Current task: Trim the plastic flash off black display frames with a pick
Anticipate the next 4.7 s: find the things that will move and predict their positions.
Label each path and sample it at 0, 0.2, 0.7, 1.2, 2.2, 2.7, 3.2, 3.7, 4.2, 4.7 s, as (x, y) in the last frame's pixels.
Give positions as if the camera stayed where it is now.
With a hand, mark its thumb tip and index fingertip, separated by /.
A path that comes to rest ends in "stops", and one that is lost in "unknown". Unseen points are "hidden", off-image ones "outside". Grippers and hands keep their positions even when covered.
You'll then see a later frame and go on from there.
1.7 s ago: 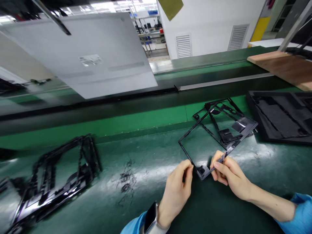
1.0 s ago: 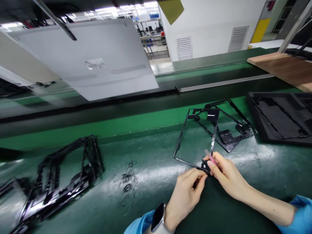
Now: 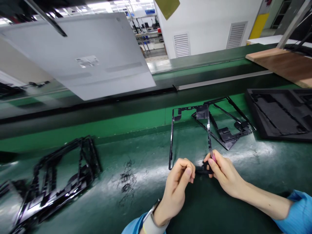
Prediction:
black plastic display frame: (191, 138) (192, 139) (193, 139) (193, 142) (186, 153) (176, 158) stops
pink-handled metal pick: (214, 157) (213, 157) (216, 154) (218, 148) (221, 146) (220, 148) (215, 149) stops
left hand: (189, 168)/(192, 177) (189, 167)/(192, 175) (196, 169)/(200, 170) (147, 157)/(149, 163) (206, 178)/(211, 159) (201, 172)/(205, 165) stops
right hand: (209, 157)/(206, 164) (208, 157)/(206, 164) (210, 154)/(209, 161) (215, 150)/(211, 158) (219, 145)/(220, 156) (213, 150)/(212, 155) (209, 152)/(210, 156) stops

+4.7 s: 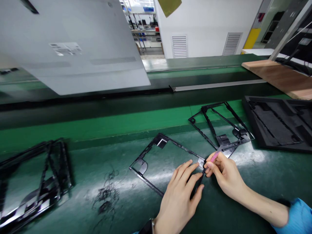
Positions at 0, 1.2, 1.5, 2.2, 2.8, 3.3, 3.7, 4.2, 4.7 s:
black plastic display frame: (168, 169) (168, 169) (168, 169) (168, 169) (171, 161) (178, 148) (177, 155) (177, 154) (175, 158)
pink-handled metal pick: (213, 159) (213, 159) (212, 159) (213, 160) (223, 151) (215, 170) (213, 175) stops
left hand: (198, 183)/(203, 177) (198, 182)/(203, 176) (198, 182)/(203, 176) (198, 183)/(203, 177) (194, 181)/(200, 176) (195, 180)/(201, 179) (199, 184)/(203, 190) (199, 184)/(203, 194) (198, 185)/(203, 194)
right hand: (208, 161)/(209, 166) (208, 161)/(209, 166) (206, 163)/(207, 167) (206, 162)/(207, 166) (218, 153)/(212, 154) (208, 169)/(208, 182) (205, 175)/(206, 185) stops

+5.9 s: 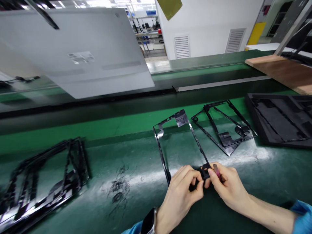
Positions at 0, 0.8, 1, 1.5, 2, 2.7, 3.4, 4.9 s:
black plastic display frame: (181, 150) (184, 146) (185, 147) (185, 161) (185, 160) (175, 161) (175, 163) (174, 164)
pink-handled metal pick: (217, 173) (221, 167) (222, 163) (231, 155) (227, 152) (223, 149) (221, 154) (222, 153)
left hand: (196, 179)/(200, 185) (194, 175)/(200, 176) (156, 159)/(163, 155) (174, 168)/(175, 159) (205, 192)/(209, 185) (194, 196)/(214, 173) (196, 192)/(210, 175) (198, 191)/(210, 176)
right hand: (208, 170)/(207, 178) (212, 165)/(207, 168) (213, 162)/(212, 171) (233, 143)/(221, 155) (225, 147)/(221, 153) (215, 151)/(216, 153) (215, 155)/(213, 159) (216, 155)/(213, 159)

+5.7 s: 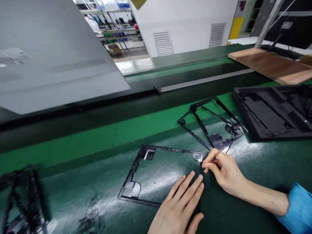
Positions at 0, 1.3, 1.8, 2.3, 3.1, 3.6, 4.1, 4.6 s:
pink-handled metal pick: (214, 157) (214, 157) (214, 157) (214, 157) (214, 156) (214, 156) (218, 147) (198, 157)
left hand: (193, 205)/(205, 186) (194, 206)/(205, 186) (194, 205)/(205, 186) (194, 205)/(205, 186) (194, 205)/(205, 186) (194, 206)/(205, 186) (196, 202)/(202, 188) (199, 165)/(199, 167)
right hand: (208, 161)/(207, 168) (206, 160)/(206, 167) (206, 161)/(206, 167) (207, 161)/(206, 167) (206, 160)/(207, 167) (205, 161)/(206, 167) (212, 153)/(206, 155) (205, 158)/(201, 161)

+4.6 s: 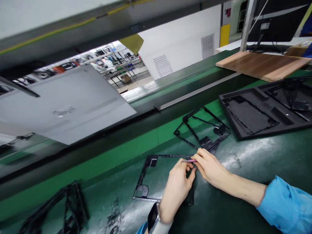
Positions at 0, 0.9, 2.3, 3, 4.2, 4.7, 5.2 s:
black plastic display frame: (166, 179) (164, 171) (164, 176) (164, 176) (164, 175) stops
left hand: (192, 168)/(192, 170) (182, 177)/(184, 180) (189, 176)/(190, 175) (191, 174)/(189, 178) (191, 175)/(190, 176) (190, 175)/(190, 179) (174, 183)/(176, 189)

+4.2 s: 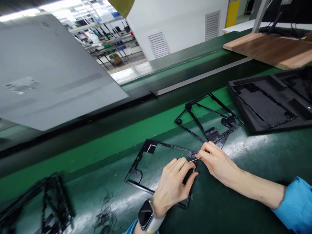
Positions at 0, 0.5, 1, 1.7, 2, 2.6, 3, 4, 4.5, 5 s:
pink-handled metal pick: (196, 159) (196, 161) (195, 160) (206, 145) (204, 148) stops
left hand: (196, 171)/(194, 172) (194, 171)/(194, 176) (176, 180)/(179, 187) (202, 178)/(200, 164) (196, 170)/(197, 161) (193, 175)/(197, 159) (191, 173)/(195, 171) (192, 172)/(194, 179) (192, 171)/(193, 182) (192, 172)/(193, 182)
right hand: (203, 154)/(198, 161) (203, 154)/(199, 161) (204, 152)/(199, 160) (211, 148)/(209, 154) (208, 149)/(206, 153) (201, 149)/(203, 149) (199, 151)/(202, 151) (198, 152)/(201, 154) stops

